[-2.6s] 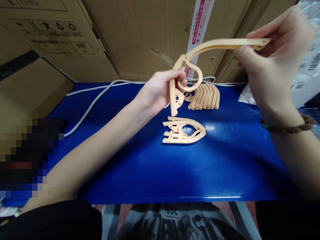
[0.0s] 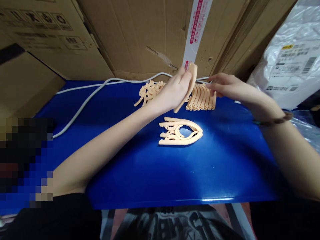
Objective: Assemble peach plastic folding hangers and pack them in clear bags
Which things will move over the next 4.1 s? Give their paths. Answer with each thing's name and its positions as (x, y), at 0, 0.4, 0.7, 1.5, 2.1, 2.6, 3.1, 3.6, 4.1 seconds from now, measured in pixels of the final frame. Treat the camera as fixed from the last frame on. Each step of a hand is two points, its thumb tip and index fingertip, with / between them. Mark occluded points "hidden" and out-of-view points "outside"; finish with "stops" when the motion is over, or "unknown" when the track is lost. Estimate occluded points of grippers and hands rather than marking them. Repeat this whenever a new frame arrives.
peach curved hanger arm: hidden (188, 93) (207, 81) (202, 73) (226, 71) (209, 65) (196, 90) (207, 79) (195, 96)
short peach hanger hinge piece: hidden hidden (186, 69) (190, 68) (246, 124) (177, 86) (187, 81) hidden hidden
right hand: (205, 87)/(206, 82) (186, 89)/(190, 91) (199, 78)/(199, 81) (204, 77)/(201, 83) (221, 56)/(217, 61) (215, 70)/(224, 62) (195, 85)/(196, 93) (200, 74)/(200, 80) (199, 99)/(192, 99)

